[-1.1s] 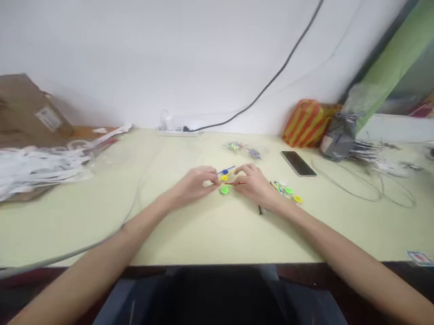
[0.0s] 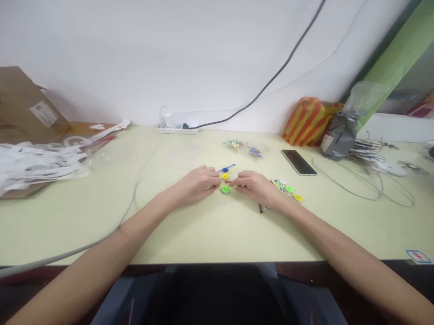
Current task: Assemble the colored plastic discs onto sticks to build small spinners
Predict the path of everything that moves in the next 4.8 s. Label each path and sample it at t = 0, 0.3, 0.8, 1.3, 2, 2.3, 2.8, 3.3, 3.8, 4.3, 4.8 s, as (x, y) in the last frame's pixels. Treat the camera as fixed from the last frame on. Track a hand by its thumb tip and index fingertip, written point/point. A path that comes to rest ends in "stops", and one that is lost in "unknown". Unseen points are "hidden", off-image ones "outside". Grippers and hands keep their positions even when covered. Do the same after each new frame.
green stick: (224, 186) (227, 186) (228, 185) (228, 185) (228, 184) (229, 182) (225, 181) (235, 190) (227, 181) hidden hidden
red disc: hidden hidden hidden hidden hidden hidden hidden hidden (265, 191) (265, 190) (235, 192)
left hand: (217, 185)/(216, 193) (220, 188)/(228, 192) (221, 188)/(226, 193) (221, 188)/(225, 192) (222, 186)/(222, 191) (222, 183)/(226, 187) (219, 181)/(221, 186) (225, 193)/(234, 194) (220, 181)/(226, 184) (224, 179)/(227, 183) (228, 180)/(232, 184)
right hand: (236, 187)/(228, 187) (235, 185)/(228, 188) (234, 189)/(238, 195) (234, 190)/(237, 194) (235, 185)/(231, 186) (236, 182)/(234, 184) (236, 186)/(228, 181) (244, 181)/(234, 181) (267, 177)/(266, 180) (266, 193)/(265, 192) (241, 189)/(237, 188)

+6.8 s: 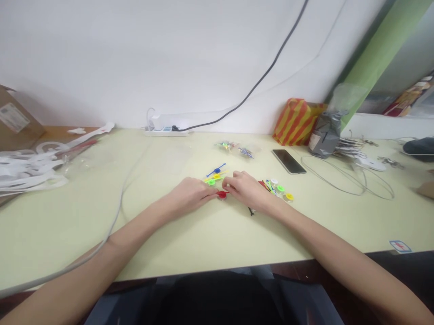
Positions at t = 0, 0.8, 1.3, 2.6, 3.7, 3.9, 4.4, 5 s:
red stick: (221, 191) (222, 191) (221, 191) (220, 184) (226, 180) (224, 176) stops
red disc: (222, 195) (222, 195) (222, 196) (218, 186) (221, 183) (220, 179) stops
white disc: hidden hidden hidden hidden (249, 183) (247, 182) (224, 199) (223, 199)
left hand: (218, 196)/(215, 201) (216, 195)/(221, 201) (215, 195)/(216, 204) (212, 186)/(216, 190) (213, 190)/(224, 185) (213, 192)/(224, 181) (215, 190)/(221, 170) (220, 202)/(226, 203)
right hand: (227, 185)/(225, 191) (228, 189)/(223, 193) (224, 192)/(227, 198) (222, 189)/(222, 191) (249, 183)/(248, 187) (248, 185)/(248, 187) (229, 186)/(227, 188) (246, 195)/(244, 199)

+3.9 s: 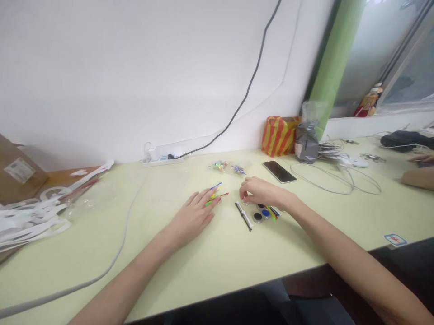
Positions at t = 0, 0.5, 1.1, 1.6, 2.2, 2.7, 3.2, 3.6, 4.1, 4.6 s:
white disc: (244, 199) (223, 219) (222, 219) (222, 210) (222, 209) (222, 209) (224, 210) stops
white stick: (245, 215) (245, 215) (245, 215) (229, 205) (215, 207) (221, 208) stops
left hand: (213, 213)/(222, 201) (214, 211)/(218, 191) (220, 222)/(225, 222) (218, 214)/(222, 205) (213, 207)/(210, 213) (215, 210)/(212, 218) (215, 214)/(219, 217) (215, 215)/(219, 217) (214, 212)/(211, 220) (214, 213)/(212, 221)
right hand: (245, 201)/(245, 203) (227, 205)/(225, 207) (244, 211)/(243, 216) (233, 200)/(232, 204) (226, 201)/(224, 204) (229, 203)/(229, 210) (234, 206)/(236, 213) (234, 208)/(231, 213) (229, 208)/(233, 213) (228, 211)/(234, 214)

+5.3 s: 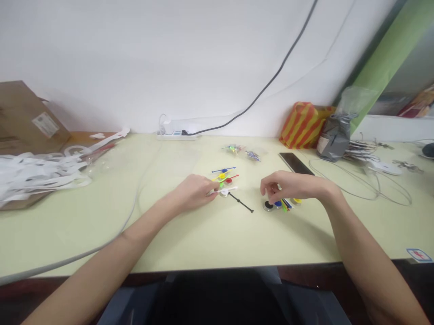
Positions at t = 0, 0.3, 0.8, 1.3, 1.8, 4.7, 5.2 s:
white stick: (227, 190) (228, 190) (224, 190) (220, 189) (217, 188) (206, 180) (206, 180)
black disc: (269, 205) (265, 204) (242, 191) (241, 191) (241, 191) (227, 205) (229, 204)
left hand: (216, 192)/(213, 196) (219, 194)/(214, 197) (229, 194)/(233, 191) (222, 198)/(217, 198) (217, 191)/(218, 189) (213, 203)/(209, 209) (225, 208)/(230, 210)
right hand: (270, 201)/(267, 199) (268, 203)/(267, 202) (245, 189)/(241, 195) stops

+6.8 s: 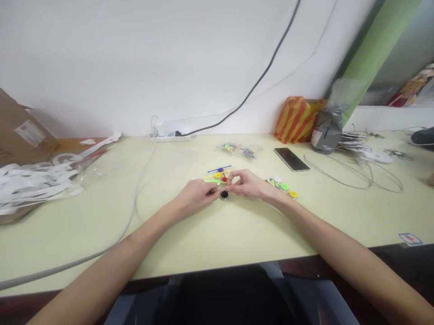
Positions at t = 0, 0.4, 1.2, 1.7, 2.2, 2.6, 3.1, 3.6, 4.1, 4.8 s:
black disc: (224, 194) (224, 194) (225, 202) (189, 164) (195, 165) (195, 166) (197, 169) stops
black stick: (222, 189) (225, 191) (225, 200) (191, 162) (196, 163) (195, 165) (198, 168) stops
clear plastic bag: hidden hidden hidden hidden hidden hidden (165, 153) (169, 154) (195, 130) (210, 159)
left hand: (220, 191)/(209, 199) (221, 192)/(210, 201) (219, 200)/(205, 204) (187, 163)/(187, 171) (194, 169)/(194, 173) (189, 168)/(193, 172) (192, 168)/(196, 171) (179, 167)/(177, 161) (183, 156)/(192, 142) (194, 163)/(203, 144)
right hand: (222, 187)/(231, 189) (223, 193)/(231, 191) (229, 201)/(234, 203) (238, 167)/(236, 157) (239, 168)/(237, 153) (243, 164)/(244, 146) (244, 166)/(241, 148) (242, 171)/(235, 155) (244, 164)/(240, 146) (237, 167)/(236, 172)

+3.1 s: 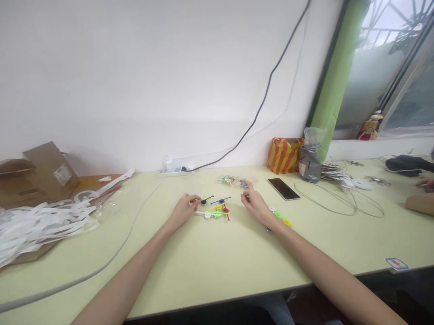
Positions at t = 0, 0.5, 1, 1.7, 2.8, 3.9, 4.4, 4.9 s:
blue spinner: (222, 201) (222, 201) (222, 201) (222, 201) (222, 201) (222, 201) (223, 200) (227, 188)
clear plastic bag: (178, 188) (180, 188) (204, 171) (216, 195) (219, 206) (212, 204) (206, 196) (204, 195)
left hand: (199, 200)/(202, 203) (187, 200)/(185, 193) (193, 191)/(201, 179) (202, 196)/(211, 182) (221, 213)/(233, 201) (206, 213)/(215, 185) (204, 206)/(205, 180) (204, 202)/(198, 176)
right hand: (244, 198)/(240, 182) (242, 202)/(236, 188) (243, 196)/(239, 181) (237, 200)/(237, 204) (227, 218)/(213, 217) (228, 219)/(219, 214) (231, 197)/(230, 198) (242, 186)/(237, 186)

